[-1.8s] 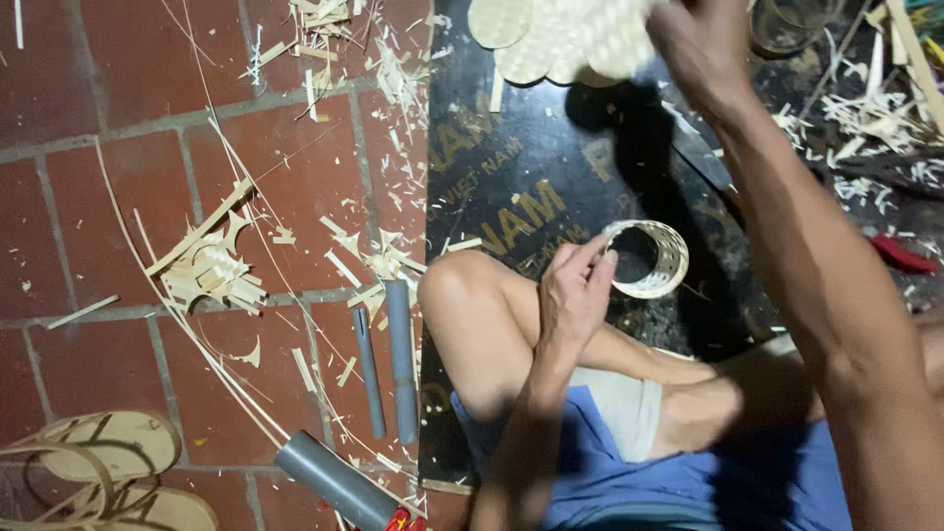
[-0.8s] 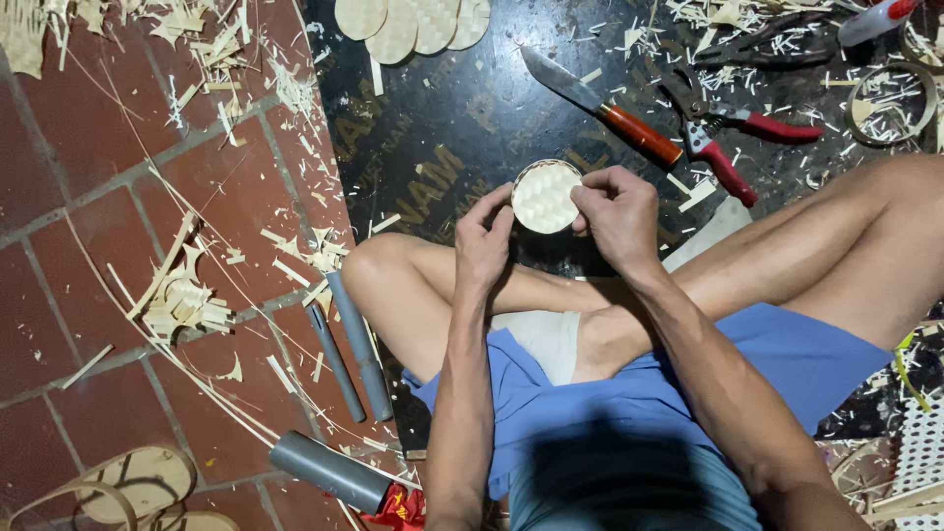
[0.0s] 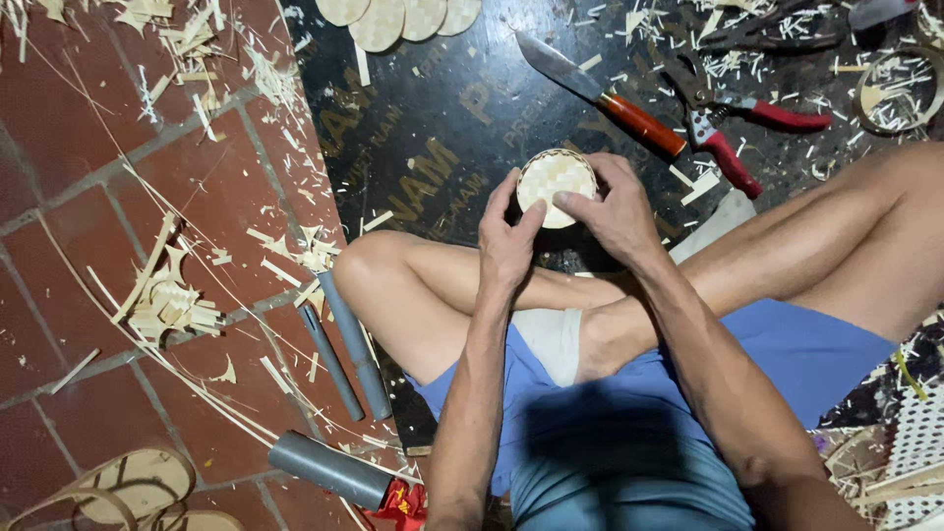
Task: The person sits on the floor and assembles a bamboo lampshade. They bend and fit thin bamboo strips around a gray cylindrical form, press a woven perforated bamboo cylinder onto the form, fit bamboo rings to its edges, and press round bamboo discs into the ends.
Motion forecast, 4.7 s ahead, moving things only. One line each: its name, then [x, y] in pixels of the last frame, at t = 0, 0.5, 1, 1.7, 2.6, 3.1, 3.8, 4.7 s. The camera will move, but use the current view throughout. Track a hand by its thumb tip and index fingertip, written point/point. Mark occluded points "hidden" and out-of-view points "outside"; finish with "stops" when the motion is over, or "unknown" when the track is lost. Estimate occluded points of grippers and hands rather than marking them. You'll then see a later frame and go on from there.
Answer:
woven perforated bamboo cylinder: [556, 184] [558, 186] [558, 185] [556, 190] [557, 205] [554, 203] [556, 206] [551, 232]
round woven bamboo disc: [556, 190] [555, 189] [555, 189] [554, 196] [558, 206] [558, 205] [561, 206] [586, 210]
left hand: [540, 202]/[516, 171] [543, 198]/[516, 171] [546, 205]/[515, 175] [559, 210]/[510, 183] [545, 199]/[525, 184] [553, 185]/[539, 161] [563, 188]/[541, 162] [530, 234]/[545, 202]
right hand: [561, 197]/[577, 162] [560, 186]/[577, 162] [555, 195]/[568, 164] [573, 188]/[577, 148] [569, 185]/[560, 146] [562, 182]/[552, 155] [597, 195]/[581, 170] [596, 180]/[585, 166]

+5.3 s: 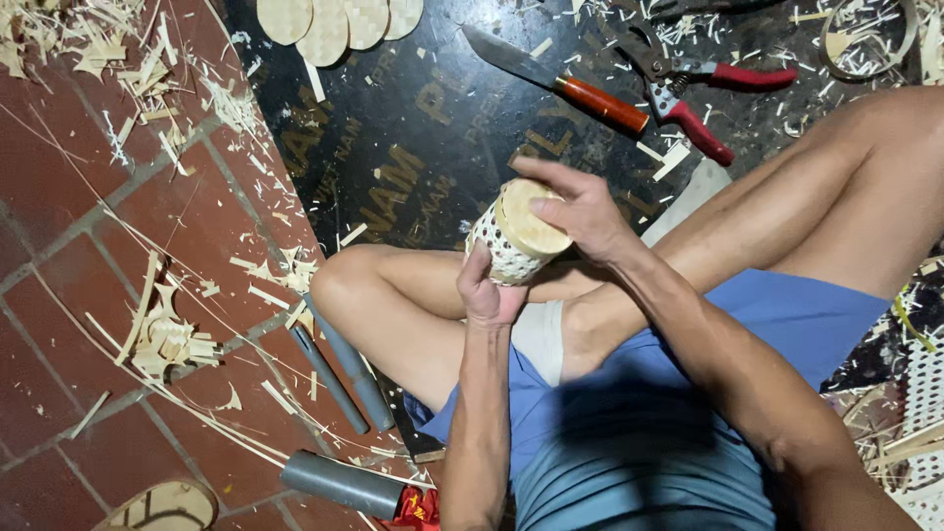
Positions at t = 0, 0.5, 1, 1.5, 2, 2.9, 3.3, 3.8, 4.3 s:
woven perforated bamboo cylinder: [512, 239] [545, 247] [535, 169] [549, 169] [549, 169] [549, 169] [549, 169] [549, 169] [548, 160]
round woven bamboo disc: [535, 215] [561, 237] [623, 134] [551, 205] [557, 169] [553, 184] [564, 172] [562, 175] [556, 166]
left hand: [484, 242]/[502, 204] [499, 236]/[523, 221] [478, 154]/[497, 159] [509, 206]/[497, 180] [518, 185]/[511, 164] [515, 201]/[517, 185] [534, 193]/[527, 179] [531, 189]/[528, 176] [533, 185]/[516, 158]
right hand: [532, 204]/[518, 169] [586, 195]/[588, 192] [648, 143]/[640, 118] [586, 202]/[586, 183] [586, 168]/[587, 150] [586, 185]/[595, 161] [599, 181]/[612, 152] [588, 179]/[601, 143] [572, 168]/[587, 143]

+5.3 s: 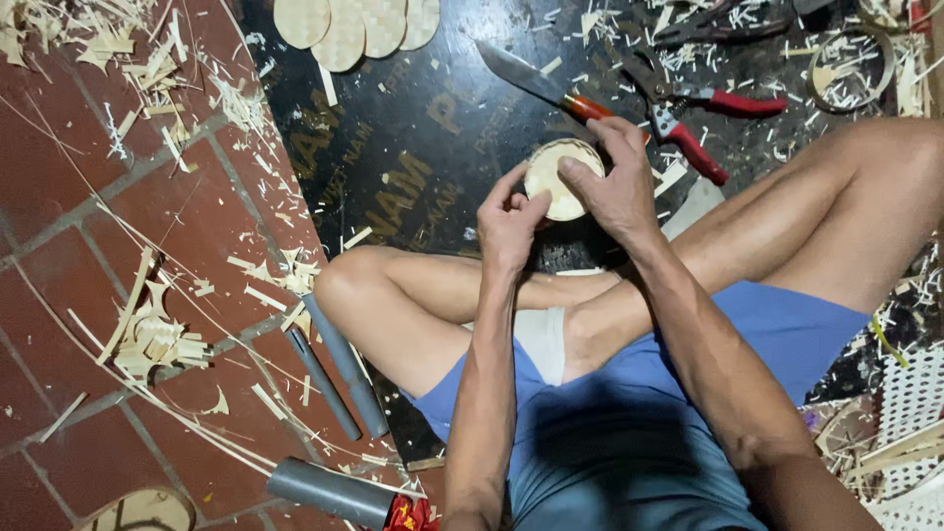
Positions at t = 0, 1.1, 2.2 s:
left hand: [546, 193]/[530, 167] [534, 172]/[520, 144] [548, 166]/[540, 134]
right hand: [563, 164]/[587, 121] [568, 156]/[564, 127] [549, 155]/[543, 142]

